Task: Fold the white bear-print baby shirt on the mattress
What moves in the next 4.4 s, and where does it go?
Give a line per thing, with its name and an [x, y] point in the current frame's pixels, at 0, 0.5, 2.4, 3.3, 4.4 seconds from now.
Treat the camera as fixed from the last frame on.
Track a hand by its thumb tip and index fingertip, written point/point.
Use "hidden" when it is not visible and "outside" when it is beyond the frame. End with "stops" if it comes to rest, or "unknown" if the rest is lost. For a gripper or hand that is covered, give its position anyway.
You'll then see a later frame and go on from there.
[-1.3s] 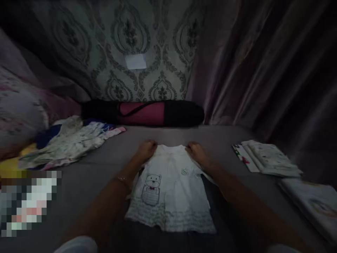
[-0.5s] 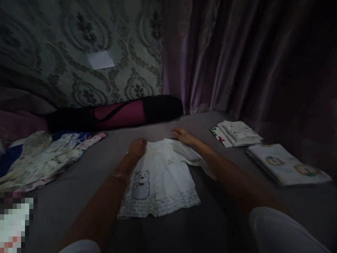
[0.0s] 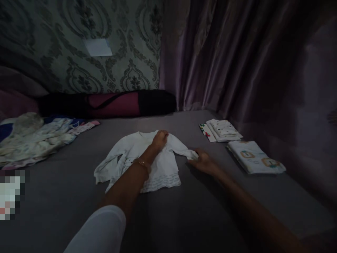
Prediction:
right hand: [189, 160]/[191, 155] [207, 154]/[199, 152] [160, 130]/[158, 131] [158, 129]/[158, 130] [132, 137]/[131, 136]

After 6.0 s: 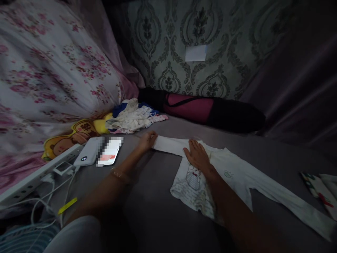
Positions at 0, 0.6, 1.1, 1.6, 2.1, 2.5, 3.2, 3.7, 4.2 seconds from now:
white bear-print baby shirt: [213, 179] [211, 179] [206, 176] [217, 185] [214, 182] [215, 188] [214, 188] [217, 191] [218, 195]
right hand: [185, 149]/[189, 141] [184, 150]/[186, 142] [227, 154]/[221, 152] [258, 249]/[252, 231] [261, 247]/[255, 227] outside/[264, 242] [233, 218]/[232, 196] [261, 246]/[253, 220] [225, 235]/[217, 233]

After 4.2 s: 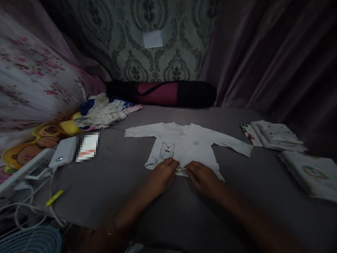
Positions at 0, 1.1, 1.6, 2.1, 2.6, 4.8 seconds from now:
left hand: [174, 172]/[181, 168] [147, 167]/[154, 161] [145, 167]/[152, 162] [153, 167]/[156, 163] [171, 155]/[170, 146] [178, 127]/[180, 124]
right hand: [188, 170]/[185, 172] [178, 157]/[176, 158] [166, 161]/[167, 149] [175, 157]/[173, 146] [207, 168]/[201, 158] [241, 137]/[239, 136]

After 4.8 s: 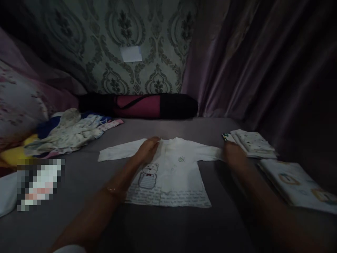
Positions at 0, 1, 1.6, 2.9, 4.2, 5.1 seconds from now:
left hand: [161, 144]/[164, 140] [197, 155]/[190, 144] [162, 143]/[161, 138] [153, 195]/[156, 177] [100, 149]/[98, 150] [147, 140]/[145, 137]
right hand: [224, 149]/[222, 148] [220, 156]/[220, 148] [193, 146]/[193, 140] [183, 196]/[180, 179] [139, 150]/[142, 141] [141, 153]/[142, 141]

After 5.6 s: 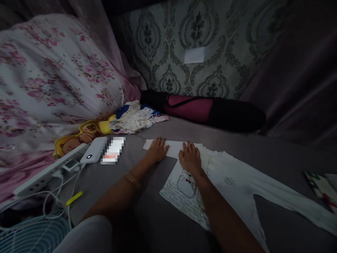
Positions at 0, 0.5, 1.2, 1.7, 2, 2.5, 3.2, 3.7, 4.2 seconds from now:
white bear-print baby shirt: [212, 184] [207, 187] [213, 187] [212, 190] [205, 183] [203, 184] [210, 188] stops
left hand: [167, 146]/[163, 139] [163, 147]/[161, 140] [202, 214]/[211, 191] [232, 182]/[230, 179] [239, 171]/[244, 169] [254, 185]/[243, 167] [255, 191]/[244, 167] [212, 145]/[212, 152] [211, 153]/[209, 145]
right hand: [181, 151]/[184, 144] [179, 150]/[183, 143] [235, 229]/[228, 203] outside/[320, 213] [330, 217]/outside unknown

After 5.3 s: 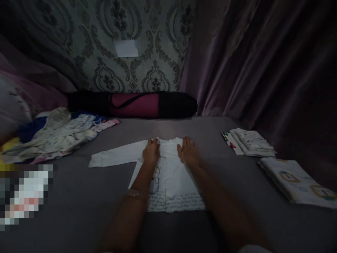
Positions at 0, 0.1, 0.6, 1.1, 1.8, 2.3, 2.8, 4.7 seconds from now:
left hand: [158, 145]/[158, 141] [158, 145]/[157, 143] [169, 152]/[171, 143] [171, 153]/[167, 145] [171, 151]/[164, 143] [170, 151]/[164, 144] [169, 151]/[164, 143] [164, 147]/[164, 139]
right hand: [179, 146]/[184, 139] [179, 145]/[184, 139] [173, 152]/[173, 143] [175, 154]/[177, 144] [184, 152]/[186, 143] [180, 174]/[175, 161] [189, 211]/[177, 192] outside

